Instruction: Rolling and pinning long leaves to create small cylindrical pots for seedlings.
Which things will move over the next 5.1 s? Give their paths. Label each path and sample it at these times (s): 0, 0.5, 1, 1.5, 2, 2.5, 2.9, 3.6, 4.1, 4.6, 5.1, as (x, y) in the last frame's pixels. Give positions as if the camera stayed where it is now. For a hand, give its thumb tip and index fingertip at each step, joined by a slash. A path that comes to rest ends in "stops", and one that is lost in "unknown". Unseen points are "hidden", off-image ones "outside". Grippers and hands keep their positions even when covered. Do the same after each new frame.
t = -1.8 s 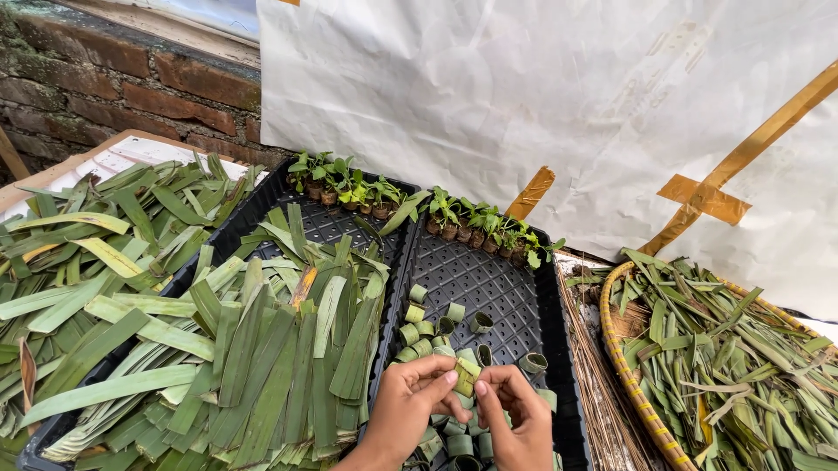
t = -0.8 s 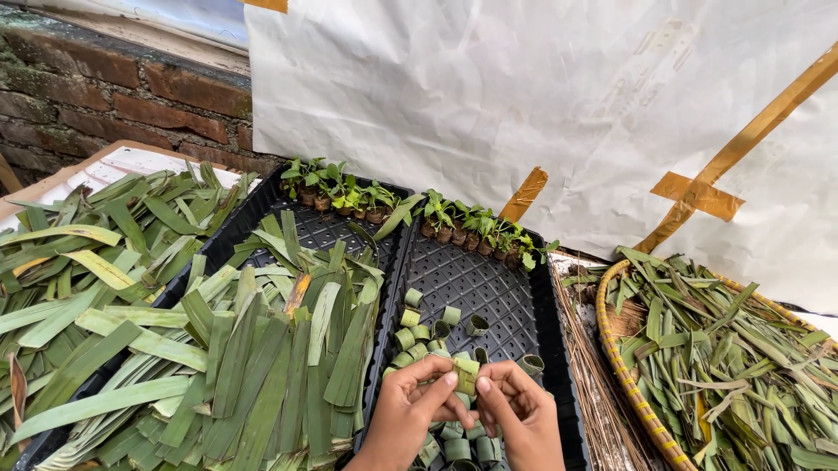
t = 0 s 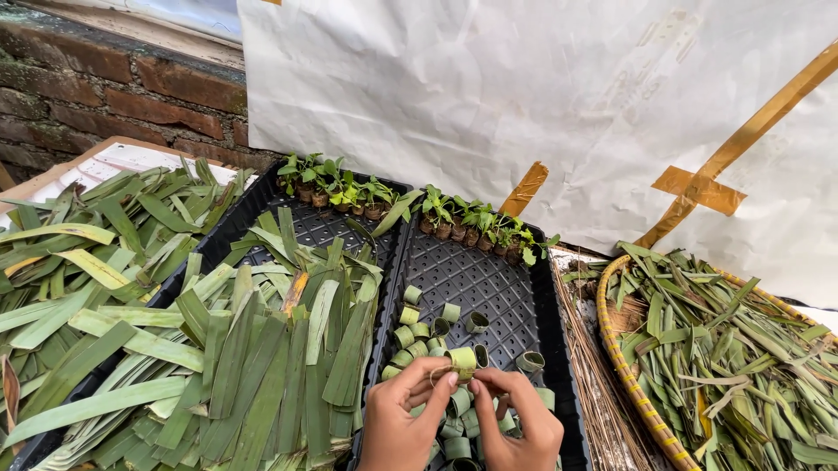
yellow-green rolled leaf pot: (462, 362) (467, 372) (464, 380) (463, 376) (463, 367) (498, 342) (533, 378) stops
thin wooden pinning stick: hidden hidden hidden hidden hidden hidden hidden hidden (584, 371) (490, 342) (475, 399)
left hand: (455, 379)/(457, 370) (461, 392)/(464, 388) (456, 391)/(460, 389) (454, 381)/(463, 378) (454, 384)/(461, 371) (438, 369)/(449, 355) (456, 393)/(467, 378) (560, 432)/(562, 439) (587, 400)/(587, 388) (521, 341)/(538, 349) (425, 389)/(434, 395)
right hand: (478, 382)/(473, 376) (483, 387)/(478, 382) (472, 390)/(470, 397) (474, 385)/(473, 391) (471, 378)/(475, 384) (519, 358)/(523, 338) (616, 372)/(606, 372) (595, 410)/(593, 409) (627, 403)/(631, 412) (597, 438)/(588, 447) (542, 437)/(542, 438)

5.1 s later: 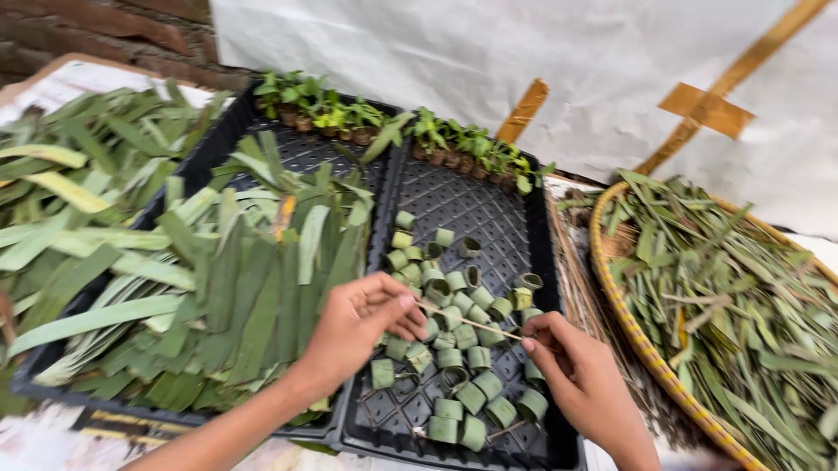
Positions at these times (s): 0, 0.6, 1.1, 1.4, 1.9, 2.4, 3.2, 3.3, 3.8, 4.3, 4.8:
thin wooden pinning stick: (465, 321) (485, 349) (531, 345) stops
green leaf strip: hidden (260, 281) (260, 281) (263, 297) (268, 288) (427, 330) (448, 321) (444, 326) (442, 312) stops
left hand: (412, 302)/(421, 307) (303, 334)/(322, 325) (243, 340)/(249, 317) (239, 351)/(249, 315) (263, 324)/(263, 274) (421, 322)/(426, 313) (445, 317)/(450, 328) (441, 318)/(446, 336) (434, 308)/(443, 315) (433, 305)/(434, 324) (432, 300)/(436, 315)
right hand: (524, 343)/(525, 345) (406, 329)/(407, 328) (265, 285)/(273, 247) (274, 284)/(283, 255) (291, 265)/(292, 245) (446, 320)/(439, 320) (467, 318)/(465, 297) (462, 321)/(463, 299) (446, 336)/(439, 319) (443, 331)/(437, 314) (437, 343)/(452, 327)

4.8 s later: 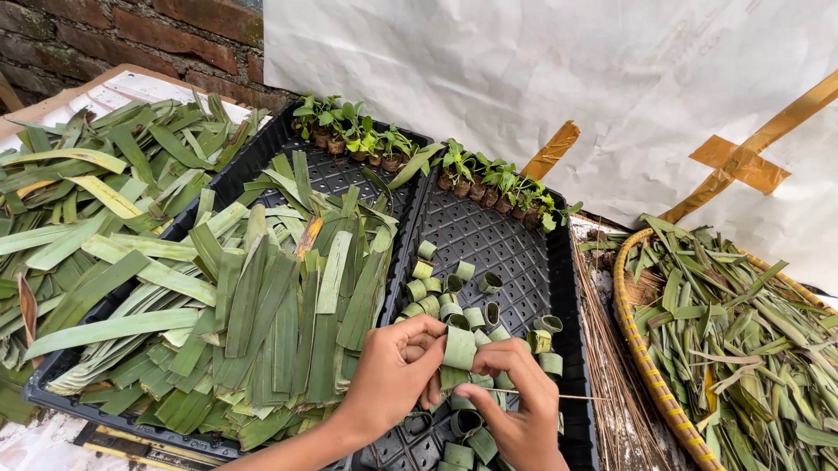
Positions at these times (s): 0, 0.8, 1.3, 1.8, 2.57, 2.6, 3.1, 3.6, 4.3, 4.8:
thin wooden pinning stick: (517, 391) (517, 391) (517, 391) (525, 371) (572, 418) (573, 418) (571, 436) (569, 424) (572, 443) (576, 442)
green leaf strip: (458, 351) (480, 345) (451, 319) (443, 313) (456, 332) (457, 332) (460, 338) (462, 339) (460, 357) (462, 354)
left hand: (453, 339)/(456, 355) (473, 365)/(473, 350) (446, 329)/(446, 328) (438, 321)/(441, 319) (452, 342)/(451, 341) (452, 343)/(451, 342) (455, 353)/(451, 349) (459, 345)/(458, 344) (455, 343)/(457, 354) (465, 360)/(467, 362)
right hand: (458, 386)/(473, 370) (483, 362)/(489, 371) (451, 391)/(457, 378) (489, 361)/(478, 349) (472, 363)/(468, 355) (473, 363)/(468, 355) (473, 367)/(470, 365) (474, 366)/(470, 369) (479, 370)/(473, 376) (478, 366)/(475, 376)

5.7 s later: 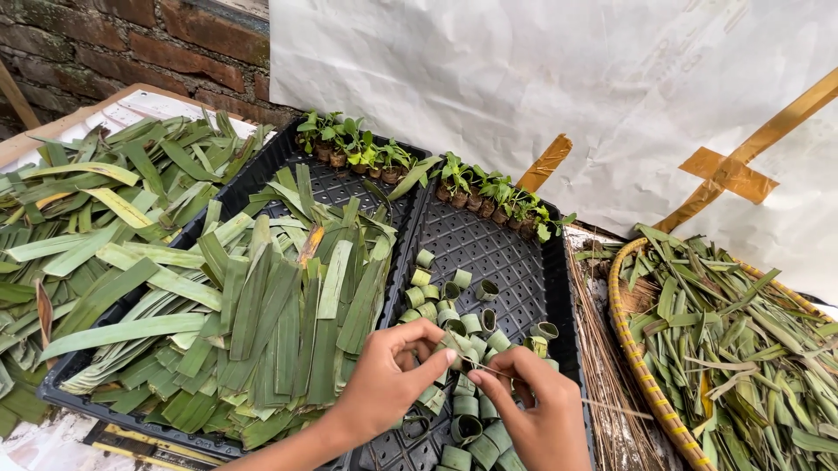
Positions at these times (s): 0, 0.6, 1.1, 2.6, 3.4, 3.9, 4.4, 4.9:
thin wooden pinning stick: (580, 400) (533, 368) stops
green leaf strip: (457, 349) (440, 356) hidden hidden hidden hidden hidden hidden
green leaf strip: (361, 306) (361, 306) (361, 306) (326, 307) (489, 386) (472, 364) (476, 363) (460, 349)
left hand: (456, 353)/(448, 362) (438, 353)/(439, 344) (433, 359)/(439, 368) (292, 355)/(292, 312) (489, 391)/(487, 381) (474, 361)/(481, 354) (471, 361)/(480, 367) (455, 345)/(471, 331)
right hand: (471, 375)/(489, 382) (464, 405)/(468, 387) (458, 406)/(463, 386) (321, 316)/(331, 331) (519, 344)/(514, 334) (498, 356)/(484, 346) (497, 354)/(495, 329) (472, 371)/(464, 351)

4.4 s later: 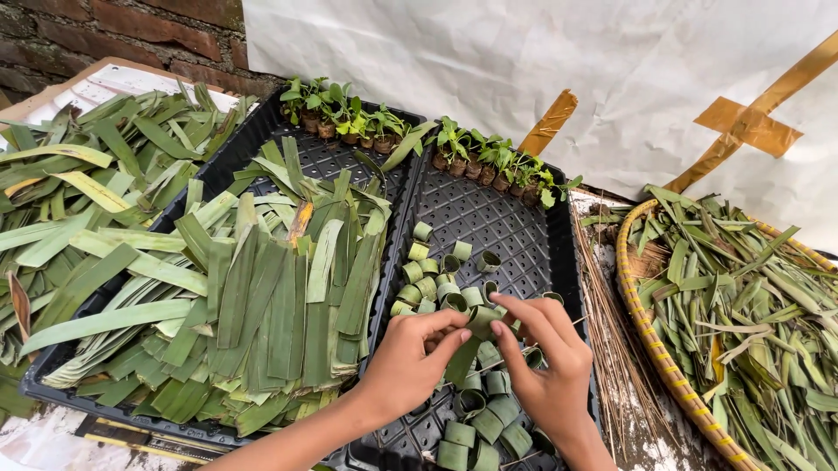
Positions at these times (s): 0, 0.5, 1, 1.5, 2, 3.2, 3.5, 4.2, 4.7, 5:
thin wooden pinning stick: (534, 341) (534, 341) (534, 341) (534, 341) (534, 341) (583, 390) (575, 405) (586, 390) (579, 395) (582, 384)
green leaf strip: (475, 334) (459, 320) (475, 328) (484, 322) (461, 310) (471, 315) (460, 328) (472, 319) (470, 324) (469, 329)
left hand: (470, 332)/(480, 338) (453, 316)/(469, 301) (461, 331)/(480, 316) (468, 338)/(471, 334) (454, 316)/(456, 316) (466, 329)/(466, 324) (469, 337)/(469, 337) (460, 319)/(470, 319) (462, 319)/(476, 324) (462, 321)/(472, 331)
right hand: (497, 324)/(494, 298) (470, 342)/(461, 322) (475, 341)/(491, 347) (483, 337)/(487, 337) (455, 388)/(461, 364) (487, 340)/(481, 337) (486, 344)/(483, 354) (497, 335)/(487, 330) (489, 339)/(484, 339) (492, 344)/(484, 337)

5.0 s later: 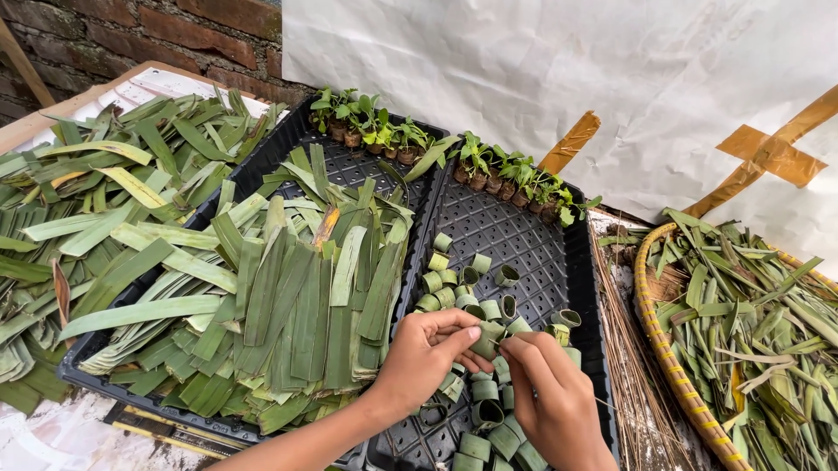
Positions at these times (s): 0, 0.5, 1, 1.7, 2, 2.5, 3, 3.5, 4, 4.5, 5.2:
thin wooden pinning stick: (600, 402) (599, 409) (594, 395) (590, 396) (598, 399) (611, 390) (605, 379) (606, 384) (449, 428) stops
green leaf strip: (487, 340) (484, 343) (486, 333) (488, 329) (489, 330) (491, 338) (484, 323) (485, 325) (482, 329) (491, 342) (490, 340)
right hand: (511, 356)/(503, 348) (512, 358)/(498, 348) (503, 349)/(499, 339) (506, 349)/(495, 343) (504, 346)/(497, 344) (499, 356)/(512, 359) (499, 345)/(503, 323) (520, 344)/(511, 352) (499, 346)/(494, 339) (497, 344)/(499, 355) (498, 342)/(500, 354)

